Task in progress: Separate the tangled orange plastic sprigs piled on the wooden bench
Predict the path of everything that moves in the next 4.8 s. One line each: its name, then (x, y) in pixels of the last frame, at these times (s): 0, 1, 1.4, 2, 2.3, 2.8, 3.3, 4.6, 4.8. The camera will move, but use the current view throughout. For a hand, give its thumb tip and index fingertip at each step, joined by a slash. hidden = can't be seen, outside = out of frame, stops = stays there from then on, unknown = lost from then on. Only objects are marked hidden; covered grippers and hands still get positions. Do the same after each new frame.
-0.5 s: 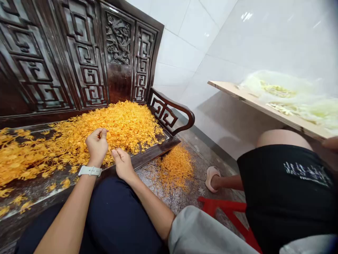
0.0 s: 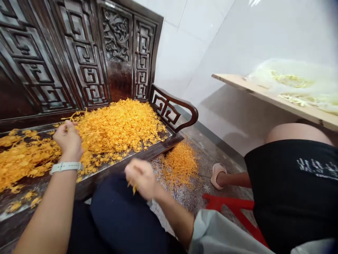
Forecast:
orange plastic sprig stems: (73, 118) (96, 121) (99, 122) (103, 125) (107, 126) (100, 125) (116, 134) (83, 118) (97, 119)
left hand: (67, 117)/(76, 124) (99, 124)/(96, 123) (102, 124)/(97, 122) (110, 126)/(102, 123) (113, 127)/(106, 124) (109, 124)/(99, 124) (124, 141)/(116, 136) (92, 116)/(90, 122) (102, 120)/(100, 124)
right hand: (121, 174)/(131, 178) (131, 109)/(132, 108) (136, 112)/(136, 113) (129, 106)/(125, 106) (115, 126)/(121, 132) (115, 133)/(116, 135) (138, 123)/(129, 126) (123, 105)/(126, 98) (114, 110)/(113, 118)

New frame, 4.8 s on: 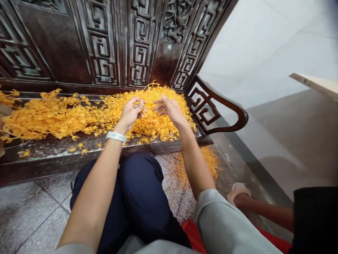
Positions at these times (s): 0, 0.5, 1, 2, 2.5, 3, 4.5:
orange plastic sprig stems: (142, 100) (139, 105) (123, 95) (129, 120) (102, 97) (121, 101) (101, 94)
left hand: (145, 102)/(142, 105) (144, 103)/(140, 107) (128, 98)/(127, 100) unknown
right hand: (159, 94)/(153, 103) (150, 117)/(157, 126) (179, 130)/(173, 137) (139, 149)/(138, 154) (160, 144)/(156, 143) (134, 128)/(138, 119) (147, 171)/(145, 175)

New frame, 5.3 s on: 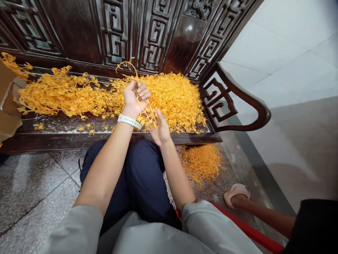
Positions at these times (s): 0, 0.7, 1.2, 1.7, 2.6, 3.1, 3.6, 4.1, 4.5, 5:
orange plastic sprig stems: (137, 83) (137, 84) (135, 99) (110, 76) (94, 73) (110, 71) (121, 73) (112, 66) (119, 68) (138, 78)
left hand: (134, 76)/(137, 85) (135, 78)/(135, 87) (118, 86)/(123, 91) (111, 76)/(109, 83) (94, 75)/(100, 60) (107, 68)/(110, 79) (105, 67)/(114, 79) (110, 67)/(111, 77) (117, 72)/(116, 80) (135, 76)/(130, 85)
right hand: (157, 109)/(151, 110) (160, 112)/(159, 115) (148, 133)/(154, 137) (157, 100)/(159, 94) (135, 162)/(138, 177) (161, 95)/(161, 95) (127, 139)/(138, 153) (167, 103)/(159, 105) (144, 168)/(141, 172) (158, 112)/(155, 115)

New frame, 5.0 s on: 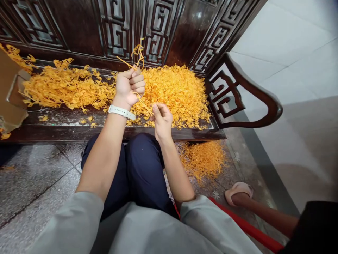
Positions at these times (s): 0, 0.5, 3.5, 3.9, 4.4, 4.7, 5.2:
orange plastic sprig stems: (136, 69) (122, 67) hidden hidden hidden hidden hidden
tangled bunch of orange plastic sprigs: hidden hidden (101, 89) (109, 89) (141, 78) (156, 94) (186, 128)
left hand: (133, 67)/(128, 76) (126, 67)/(123, 75) (110, 104)/(105, 99) (110, 108)/(108, 109) (107, 102)/(107, 104) (135, 114)/(131, 94) (185, 137)/(178, 119)
right hand: (156, 105)/(153, 108) (209, 153)/(194, 152) (152, 134)/(153, 137) (115, 87)/(114, 87) (148, 77)/(148, 75) unknown

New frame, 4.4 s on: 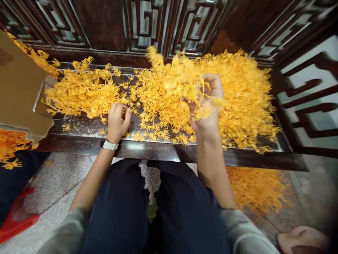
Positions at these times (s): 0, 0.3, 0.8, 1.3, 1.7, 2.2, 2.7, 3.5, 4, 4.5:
tangled bunch of orange plastic sprigs: (182, 81) (212, 114) (304, 216) (270, 182) (245, 168) (241, 182) (243, 159) (328, 213) outside (213, 170)
left hand: (129, 111)/(129, 113) (170, 148)/(165, 110) (294, 232)/(263, 171) (242, 169)/(236, 153) (223, 136)/(233, 127) (222, 146)/(237, 140) (211, 132)/(218, 122) (315, 207)/(250, 178) (316, 213)/(249, 190) (219, 131)/(203, 141)

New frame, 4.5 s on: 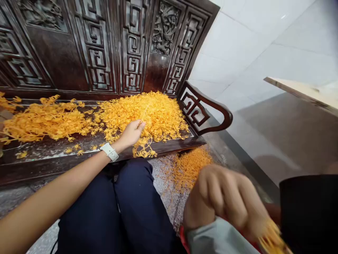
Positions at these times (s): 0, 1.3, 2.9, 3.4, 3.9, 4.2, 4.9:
tangled bunch of orange plastic sprigs: (143, 140) (131, 143) (136, 144) (143, 149) (136, 147) (143, 141) (139, 134)
left hand: (144, 124)/(138, 130) (145, 131)/(137, 137) (142, 140)/(140, 143) (140, 147)/(144, 151) (142, 144)/(141, 144) (145, 141)/(146, 138) (146, 120)/(141, 122)

